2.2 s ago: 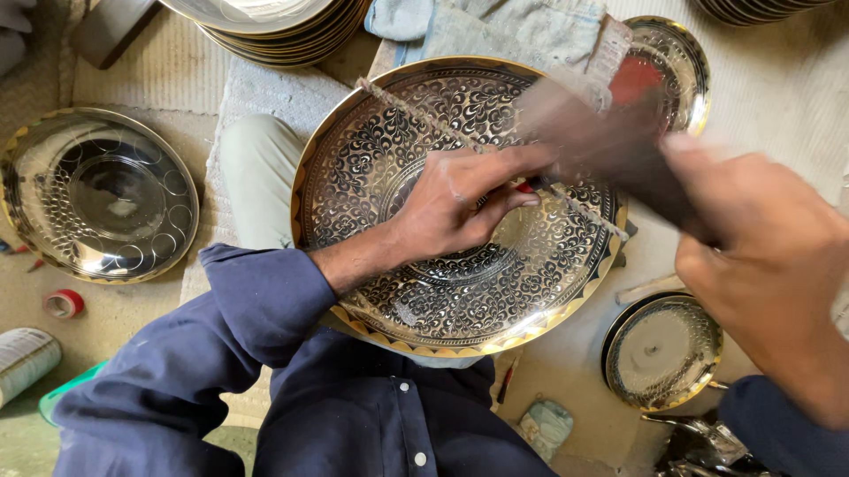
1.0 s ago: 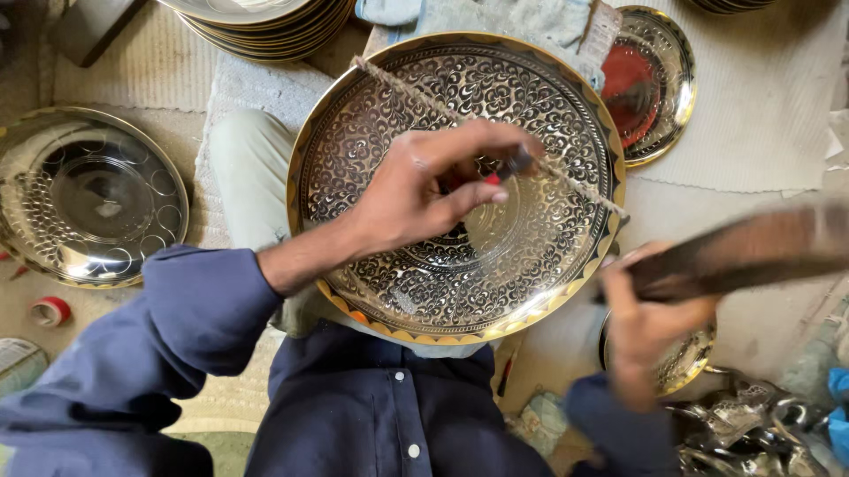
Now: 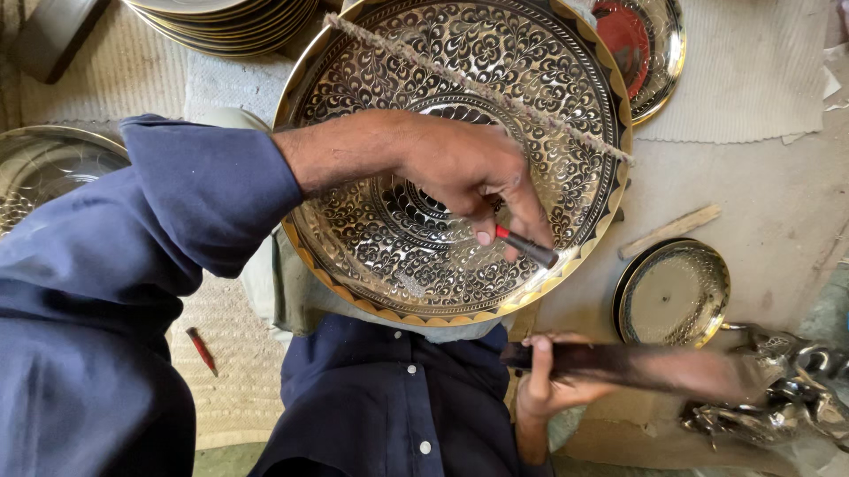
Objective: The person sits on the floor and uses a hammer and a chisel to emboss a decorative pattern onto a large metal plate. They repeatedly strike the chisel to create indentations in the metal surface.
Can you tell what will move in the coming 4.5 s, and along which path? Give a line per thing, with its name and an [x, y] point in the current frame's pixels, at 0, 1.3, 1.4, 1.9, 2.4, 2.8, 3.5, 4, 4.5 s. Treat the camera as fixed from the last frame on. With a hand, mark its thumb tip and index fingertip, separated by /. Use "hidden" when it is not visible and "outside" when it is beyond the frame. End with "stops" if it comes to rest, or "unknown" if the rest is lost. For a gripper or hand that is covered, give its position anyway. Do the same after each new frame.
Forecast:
dark wooden mallet: [626, 367] [634, 294] [636, 296] [638, 282] [639, 297] [650, 303] [604, 251] [652, 240] [640, 227]
chisel with red band: [523, 245] [535, 236] [537, 235] [536, 238] [536, 239] [537, 237] [540, 218] [550, 214] [549, 213]
left hand: [492, 244]/[561, 253] [505, 239]/[572, 236] [506, 240]/[574, 238] [506, 239]/[574, 239] [508, 243]/[575, 244] [505, 238]/[570, 240] [510, 235]/[581, 212] [514, 230]/[586, 202] [512, 223]/[574, 202]
right hand: [548, 339]/[637, 350] [567, 307]/[659, 295] [570, 301]/[677, 295] [578, 303]/[657, 283] [577, 299]/[679, 284] [579, 299]/[679, 285] [581, 280]/[646, 281] [596, 273]/[709, 250] [600, 263]/[673, 226]

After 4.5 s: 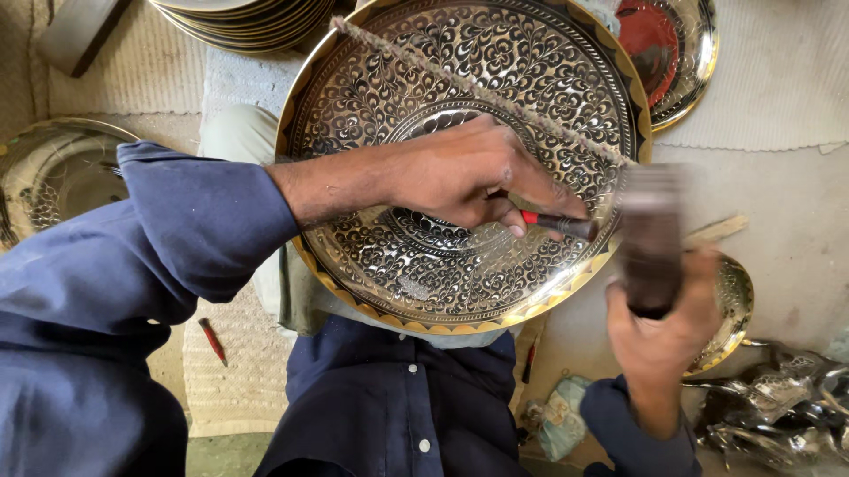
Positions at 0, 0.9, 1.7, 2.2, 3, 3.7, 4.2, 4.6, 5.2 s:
dark wooden mallet: [651, 241] [741, 249] [743, 267] [749, 217] [749, 208] [682, 214] [698, 256] [693, 229] [771, 184]
chisel with red band: [557, 224] [555, 222] [557, 196] [557, 197] [557, 194] [554, 196] [511, 139] [522, 162] [516, 149]
left hand: [520, 233]/[583, 213] [521, 232]/[588, 210] [531, 217]/[589, 175] [529, 210]/[585, 176] [527, 209]/[587, 174] [521, 209]/[582, 178] [507, 165]/[545, 117] [504, 189]/[546, 135] [494, 172]/[531, 124]
right hand: [610, 276]/[686, 241] [616, 274]/[684, 245] [633, 261]/[784, 244] [628, 253]/[756, 195] [645, 258]/[720, 221] [634, 252]/[721, 208] [597, 273]/[693, 250] [598, 261]/[670, 244] [661, 212]/[763, 155]

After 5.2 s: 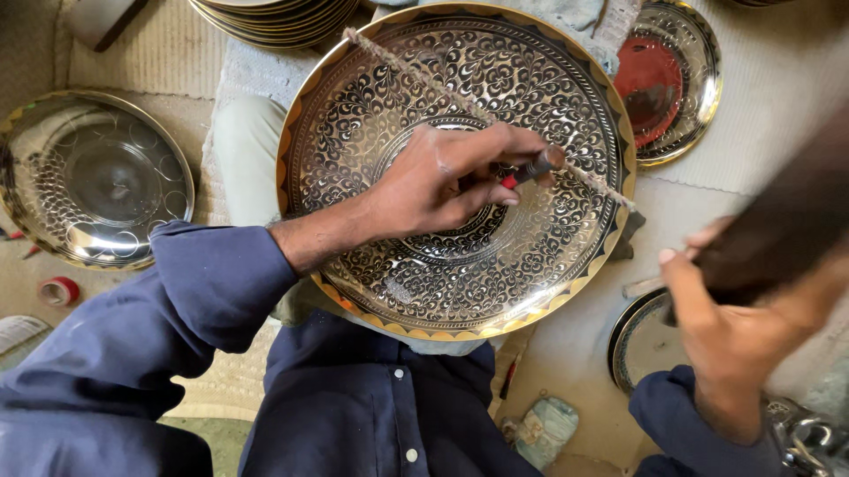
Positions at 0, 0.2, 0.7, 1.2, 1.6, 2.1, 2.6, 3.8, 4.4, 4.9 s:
dark wooden mallet: [780, 232] [613, 182] [696, 150] [639, 150] [649, 146] [654, 145] [792, 225] [724, 92] [715, 96] [587, 141]
chisel with red band: [529, 171] [516, 178] [526, 174] [528, 172] [529, 173] [527, 177] [518, 161] [514, 157] [512, 161] [499, 170]
left hand: [504, 190]/[546, 149] [504, 189]/[545, 150] [501, 190]/[543, 145] [504, 191]/[547, 148] [504, 190]/[544, 145] [501, 194]/[538, 150] [507, 185]/[527, 135] [493, 183]/[512, 141] stops
right hand: [668, 246]/[774, 202] [652, 247]/[719, 191] [655, 227]/[742, 130] [664, 221]/[712, 148] [666, 218]/[708, 160] [662, 229]/[727, 142] [726, 215]/[783, 189] [653, 193]/[736, 85] [650, 198]/[718, 80] [681, 199]/[654, 114]

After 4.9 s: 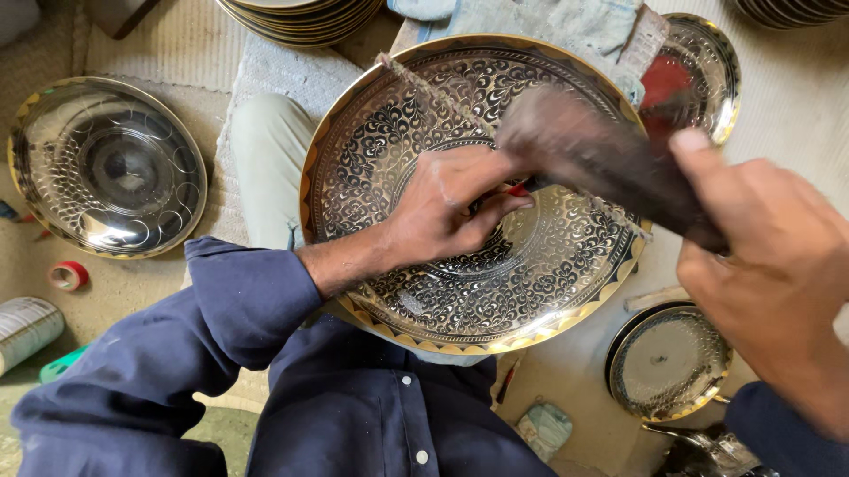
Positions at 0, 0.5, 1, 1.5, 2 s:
dark wooden mallet: [613, 162] [769, 112] [798, 128] [702, 103] [599, 141]
chisel with red band: [524, 187] [517, 163] [516, 160] [515, 161] [505, 171]
left hand: [516, 202]/[547, 156] [510, 189]/[531, 129] [512, 184]/[525, 133] [506, 186]/[523, 140] [506, 183]/[519, 138]
right hand: [704, 226]/[687, 141] [691, 204]/[728, 188] [689, 199]/[711, 175] [673, 200]/[718, 80] [679, 211]/[695, 99]

